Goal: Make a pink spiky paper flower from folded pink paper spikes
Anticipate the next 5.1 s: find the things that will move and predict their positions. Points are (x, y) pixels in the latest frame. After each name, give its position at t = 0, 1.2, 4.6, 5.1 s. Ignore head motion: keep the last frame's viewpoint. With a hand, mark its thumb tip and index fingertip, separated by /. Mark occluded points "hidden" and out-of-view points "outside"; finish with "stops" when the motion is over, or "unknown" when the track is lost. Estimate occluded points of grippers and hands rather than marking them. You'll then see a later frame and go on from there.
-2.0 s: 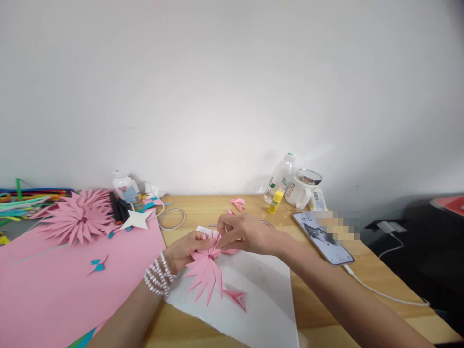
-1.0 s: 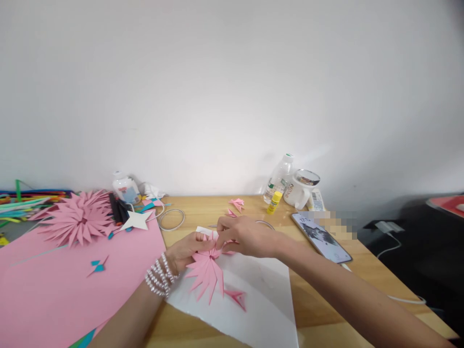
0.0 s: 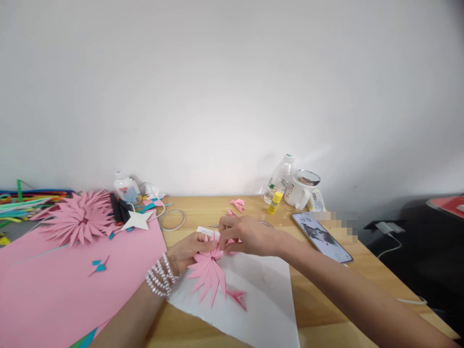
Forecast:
partly assembled pink spiky paper flower: (210, 266) (207, 256) (209, 235) (212, 238)
fan of folded pink paper spikes: (231, 252) (231, 252) (231, 252) (232, 242)
left hand: (219, 245)/(216, 253) (209, 235)/(206, 249) (207, 222)/(208, 225) (209, 225)/(208, 232)
right hand: (227, 250)/(226, 253) (224, 244)/(226, 248) (284, 295)/(283, 301) (236, 251)/(236, 248)

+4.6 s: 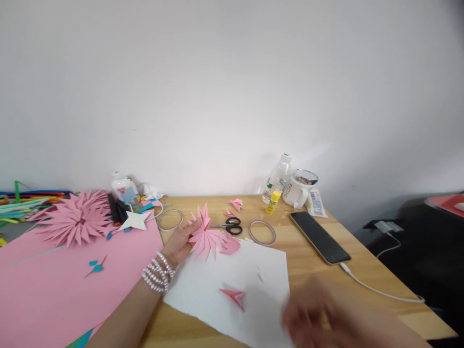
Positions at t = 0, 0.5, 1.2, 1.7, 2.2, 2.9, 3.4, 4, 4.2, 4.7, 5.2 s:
partly assembled pink spiky paper flower: (207, 235) (209, 237) (212, 239) (215, 243) (217, 245) (218, 248) (217, 247) (217, 242) stops
fan of folded pink paper spikes: (230, 246) (229, 242) (230, 218) (228, 222) (228, 225) (227, 228) (224, 228) (225, 227) (225, 227) hidden hidden
left hand: (204, 221)/(205, 225) (206, 224)/(205, 231) (212, 228)/(210, 232) (214, 230)/(215, 235) (215, 233)/(217, 238) (217, 237)/(218, 241) (217, 234)/(223, 234) (216, 231)/(215, 237) stops
right hand: (280, 294)/(280, 300) (234, 251)/(234, 247) (231, 221)/(232, 222) (230, 225)/(231, 217) (224, 232)/(228, 226) (224, 233)/(226, 225) (227, 228)/(227, 228) (223, 235)/(225, 228) (222, 237)/(224, 230) (227, 231)/(222, 226) (223, 234)/(225, 219)

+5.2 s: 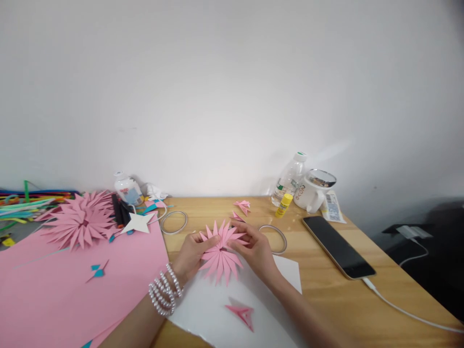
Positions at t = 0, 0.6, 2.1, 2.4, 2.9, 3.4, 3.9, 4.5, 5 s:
partly assembled pink spiky paper flower: (221, 250) (221, 251) (224, 256) (225, 257) (223, 250) (229, 245) (223, 258) (209, 236) (215, 249)
folded pink paper spike piece: (243, 314) (243, 314) (243, 314) (243, 314) (243, 314) (243, 314) (243, 314) (240, 313) (244, 218)
left hand: (220, 237)/(217, 247) (222, 238)/(219, 246) (225, 241)/(221, 250) (227, 245)/(219, 257) (222, 237)/(219, 245) (219, 236)/(221, 228) (227, 253)/(224, 252) (209, 230)/(203, 233) (216, 243)/(211, 245)
right hand: (229, 242)/(231, 224) (229, 244)/(233, 222) (227, 244)/(237, 224) (226, 248)/(234, 229) (226, 245)/(234, 222) (231, 242)/(235, 227) (224, 259)/(229, 229) (251, 334)/(245, 311) (249, 220)/(245, 219)

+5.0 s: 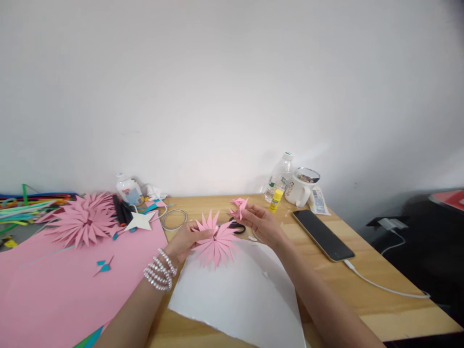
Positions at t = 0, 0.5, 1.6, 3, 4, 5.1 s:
folded pink paper spike piece: (239, 210) (231, 224) (229, 228) (227, 228) hidden hidden
left hand: (215, 232)/(210, 236) (220, 237)/(218, 239) (219, 237)/(217, 240) (220, 236)/(218, 238) (220, 237)/(221, 236) (217, 233)/(216, 238)
right hand: (244, 211)/(241, 212) (228, 223)/(236, 228) (225, 225)/(228, 224) (225, 230)/(226, 221) (220, 235)/(223, 224) (224, 233)/(224, 234)

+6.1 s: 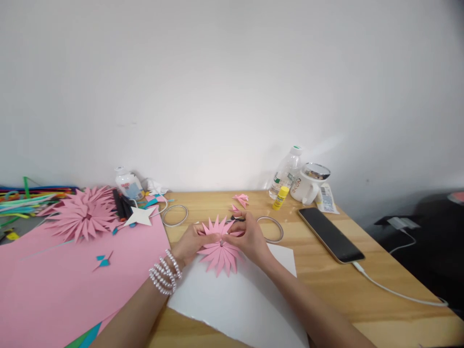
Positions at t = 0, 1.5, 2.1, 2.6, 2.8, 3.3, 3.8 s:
partly assembled pink spiky paper flower: (221, 245) (221, 239) (220, 239) (219, 242) (219, 242) (217, 244) (214, 252)
left hand: (222, 237)/(222, 240) (223, 235)/(218, 236) (222, 234)/(214, 238) (221, 234)/(217, 237) (221, 234)/(217, 236) (219, 236)/(217, 238) (216, 244)/(218, 243)
right hand: (223, 235)/(234, 216) (231, 233)/(230, 222) (228, 228)/(224, 232) (229, 232)/(225, 236) (228, 231)/(224, 235) (226, 232)/(222, 232) (224, 241)/(219, 243)

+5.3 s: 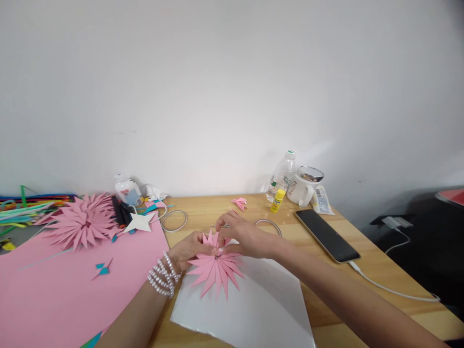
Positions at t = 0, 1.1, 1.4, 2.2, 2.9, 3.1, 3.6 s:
partly assembled pink spiky paper flower: (217, 260) (214, 258) (214, 261) (216, 251) stops
right hand: (225, 252)/(223, 250) (223, 250)/(217, 251) (223, 254)/(219, 254) (222, 237)/(223, 244) (221, 237)/(220, 242) (222, 233)/(220, 240) (225, 237)/(225, 244)

